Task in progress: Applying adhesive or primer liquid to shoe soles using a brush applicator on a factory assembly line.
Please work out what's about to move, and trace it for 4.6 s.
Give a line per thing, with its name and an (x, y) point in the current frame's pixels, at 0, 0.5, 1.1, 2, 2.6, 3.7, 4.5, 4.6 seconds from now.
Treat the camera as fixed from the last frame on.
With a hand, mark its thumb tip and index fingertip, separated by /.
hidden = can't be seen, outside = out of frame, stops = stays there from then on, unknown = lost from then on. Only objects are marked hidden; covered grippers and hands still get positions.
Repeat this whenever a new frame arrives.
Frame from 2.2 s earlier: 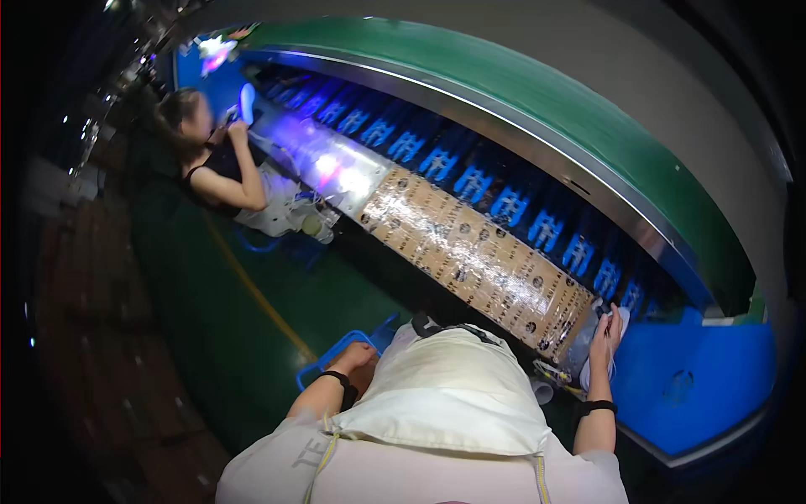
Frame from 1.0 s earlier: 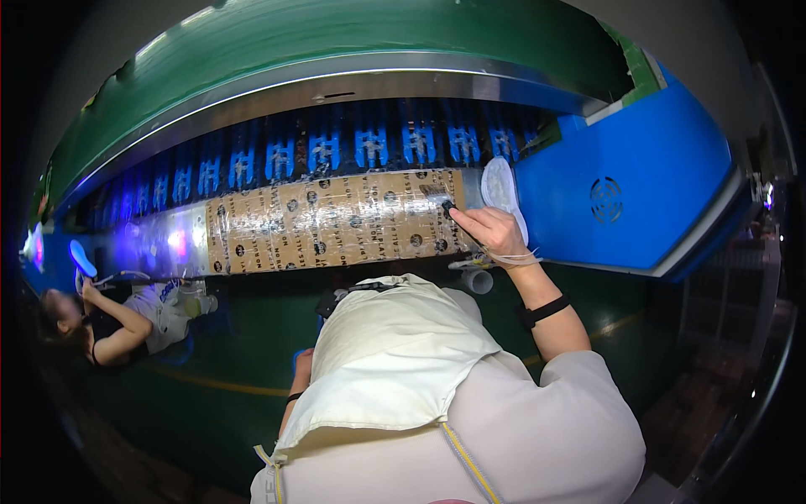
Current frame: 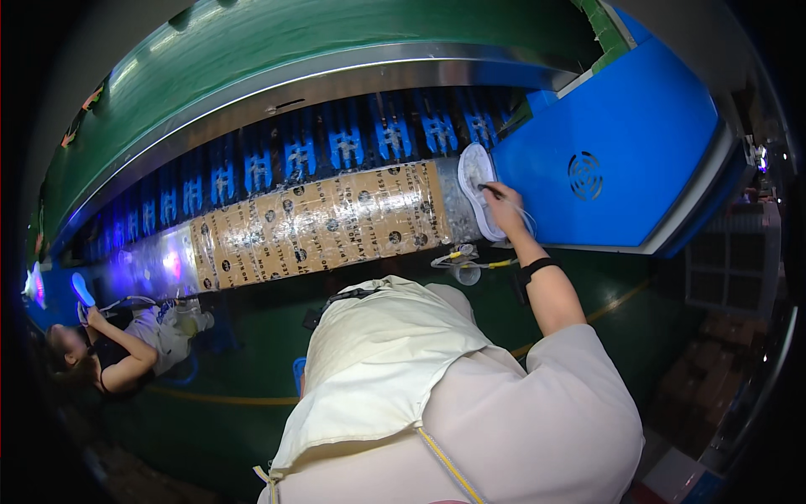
black-handled glue brush with feed tube: (487, 189) (497, 186) (489, 178) (473, 280) (468, 279) (468, 279) hidden hidden
right hand: (485, 190)/(486, 182) (499, 184)/(500, 185) (500, 184)/(496, 182) (476, 282)/(473, 284) (455, 278)/(441, 285) (350, 325)/(351, 320) (350, 291)/(352, 269) (349, 287)/(353, 264)

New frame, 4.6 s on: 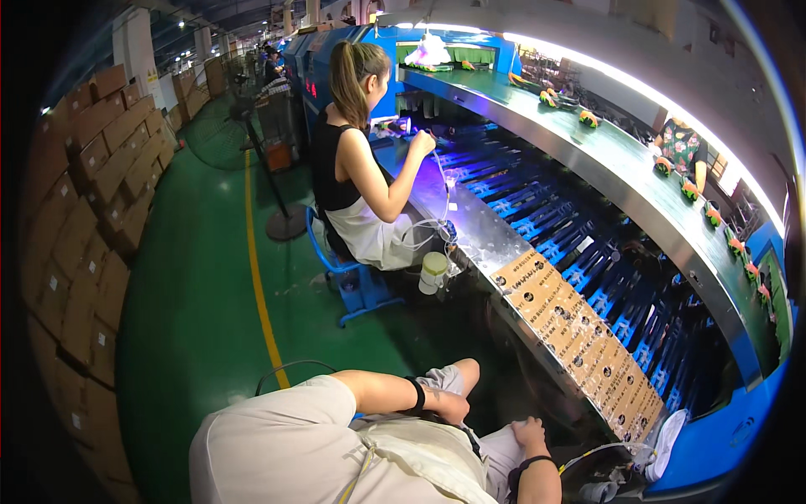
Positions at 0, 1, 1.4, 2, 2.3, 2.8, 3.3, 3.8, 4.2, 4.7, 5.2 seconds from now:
left hand: (456, 425)/(453, 420) (455, 417)/(452, 415) (453, 415)/(448, 414) (459, 418)/(454, 416) (460, 417)/(455, 416) (463, 421)/(459, 418) (494, 412)/(493, 408) (535, 370)/(537, 385) (538, 368)/(537, 380) (493, 421)/(490, 422) (456, 431)/(456, 424)
right hand: (513, 425)/(530, 418) (534, 418)/(538, 418) (531, 420)/(534, 419) (546, 424)/(545, 426) (535, 426)/(545, 422) (498, 458)/(505, 457) (500, 451)/(498, 444) (496, 406)/(515, 379) (488, 408)/(504, 393) (475, 447)/(476, 433) (471, 445)/(470, 431)

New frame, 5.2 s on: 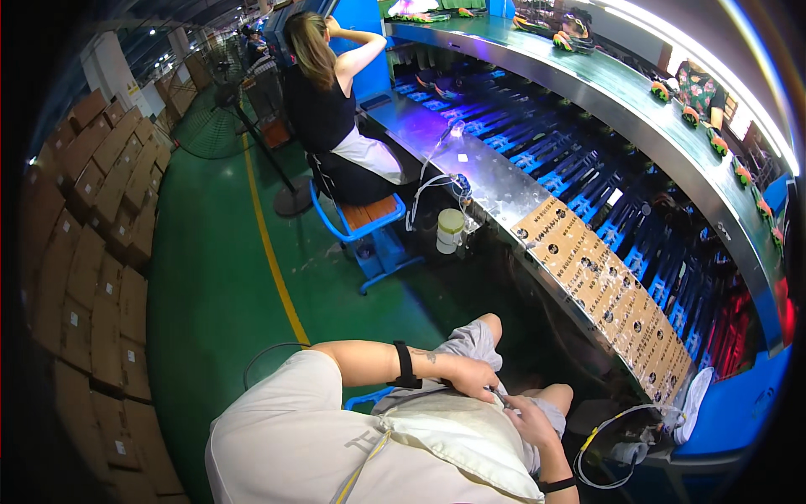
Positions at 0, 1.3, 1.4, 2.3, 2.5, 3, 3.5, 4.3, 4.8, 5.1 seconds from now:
left hand: (489, 402)/(489, 393) (485, 394)/(472, 390) (487, 376)/(478, 372) (484, 358)/(492, 339) (482, 356)/(488, 337) (486, 361)/(491, 340) (488, 362)/(493, 343) (490, 354)/(496, 336) (486, 357)/(495, 338) (483, 361)/(490, 342)
right hand: (505, 414)/(503, 399) (500, 413)/(497, 403) (512, 407)/(509, 400) (537, 396)/(561, 388) (537, 394)/(560, 385) (538, 399)/(564, 387) (538, 400)/(565, 389) (544, 402)/(550, 397) (542, 393)/(563, 385) (536, 397)/(561, 388)

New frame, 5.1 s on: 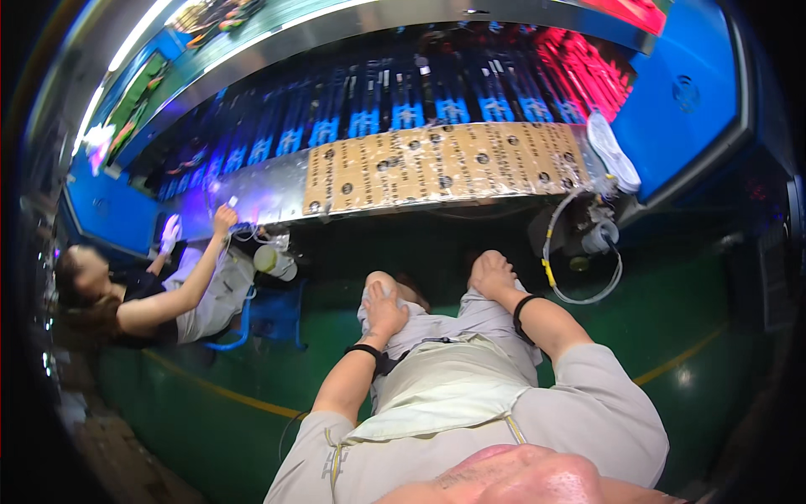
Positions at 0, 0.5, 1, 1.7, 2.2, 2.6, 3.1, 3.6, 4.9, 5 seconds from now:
left hand: (404, 308)/(393, 290) (405, 308)/(394, 290) (406, 304)/(399, 290) (407, 305)/(399, 288) (404, 300)/(399, 289) (182, 281)/(176, 234) (187, 277)/(180, 217) (126, 304)/(110, 220) (216, 383)/(165, 258) (303, 272)/(291, 237)
right hand: (475, 282)/(486, 255) (475, 282)/(487, 254) (478, 267)/(488, 258) unknown

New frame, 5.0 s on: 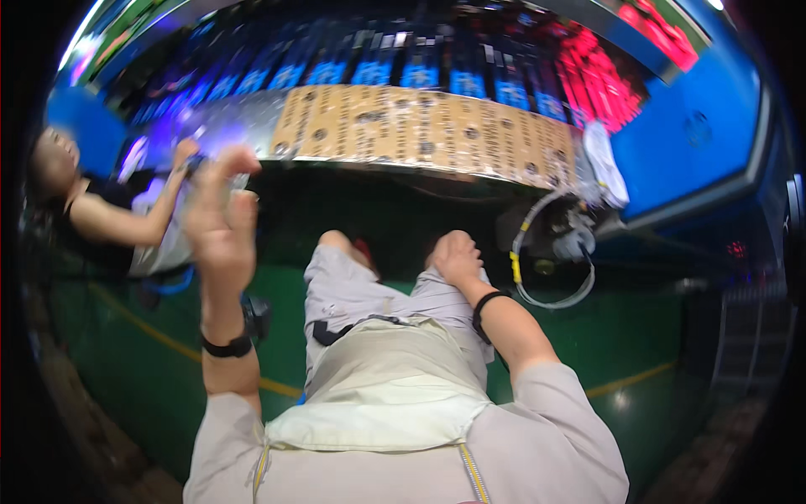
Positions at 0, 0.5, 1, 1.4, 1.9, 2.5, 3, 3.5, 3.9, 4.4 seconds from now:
black-handled glue brush with feed tube: (586, 253) (586, 253) (586, 253) (586, 253) (586, 253) (586, 257) (589, 259) (623, 244) (635, 231) (616, 171)
white shoe sole: (604, 164) (604, 164) (604, 164) (604, 164) (604, 164) (604, 164) (604, 164) (604, 164) (592, 172) (522, 120)
left hand: (248, 211)/(244, 167) (397, 284)/(397, 265) (413, 286)/(408, 284) (403, 303)/(400, 304) (390, 315)/(386, 315) (373, 318)/(365, 320) (390, 260)/(388, 260) (549, 117)/(545, 114) (588, 135)/(580, 124) (467, 105)/(467, 106)
right hand: (439, 260)/(453, 234) (446, 286)/(457, 266) (460, 289)/(474, 282) (463, 302)/(481, 302) (552, 280)/(546, 276) (594, 276)/(585, 275) (596, 269)/(593, 268) (627, 270)/(619, 263) (634, 261)/(626, 260) (630, 197)/(616, 183)

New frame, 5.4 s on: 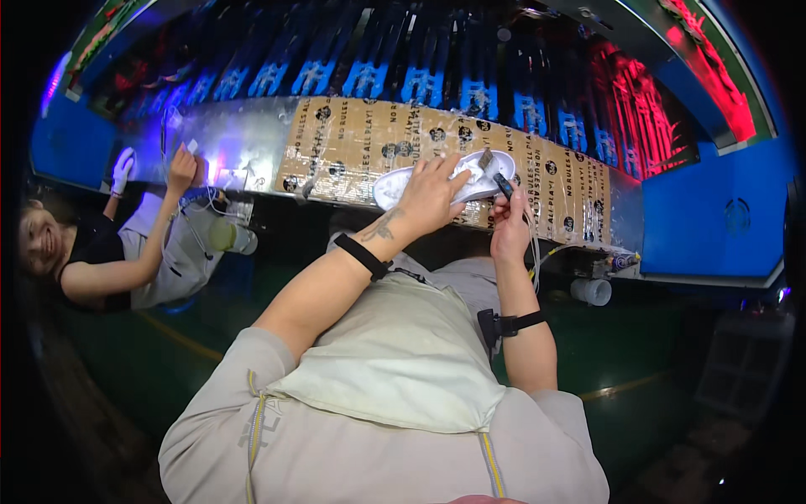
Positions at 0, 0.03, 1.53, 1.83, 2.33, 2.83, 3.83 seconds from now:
black-handled glue brush with feed tube: (499, 179) (499, 182) (523, 195) (514, 186) (485, 188) (521, 187) (499, 173)
left hand: (459, 206)/(467, 173) (460, 207)/(467, 174) (456, 204)/(467, 172) (455, 204)/(466, 173) (456, 204)/(464, 173) (455, 206)/(466, 174) (464, 173)/(466, 167)
right hand: (519, 193)/(507, 183) (517, 194)/(507, 184) (544, 215)/(533, 202) (536, 203)/(524, 194) (488, 219)/(493, 198) (543, 205)/(530, 194) (518, 190)/(504, 178)

